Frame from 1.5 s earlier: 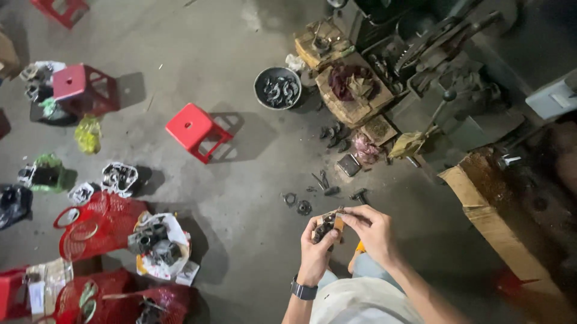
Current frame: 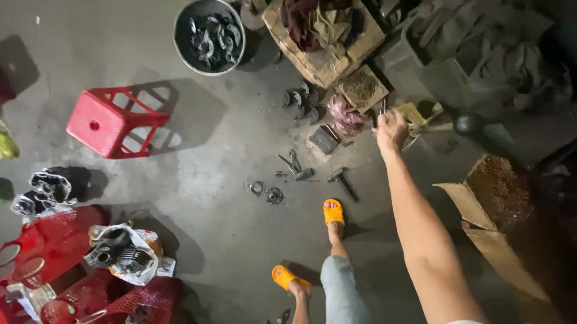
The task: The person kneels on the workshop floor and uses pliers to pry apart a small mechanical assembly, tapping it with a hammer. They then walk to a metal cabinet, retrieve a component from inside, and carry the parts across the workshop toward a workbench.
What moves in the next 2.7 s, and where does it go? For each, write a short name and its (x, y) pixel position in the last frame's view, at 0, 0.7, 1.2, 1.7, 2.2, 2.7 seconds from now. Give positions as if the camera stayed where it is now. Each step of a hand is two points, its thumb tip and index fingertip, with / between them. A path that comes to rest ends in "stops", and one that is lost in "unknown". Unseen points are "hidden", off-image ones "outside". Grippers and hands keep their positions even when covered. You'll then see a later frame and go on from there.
metal clutch shoe assembly: hidden (208, 245) outside outside outside outside
right hand: (382, 117)/(390, 111) (243, 230)/(238, 227) (11, 84)/(2, 58) outside outside outside

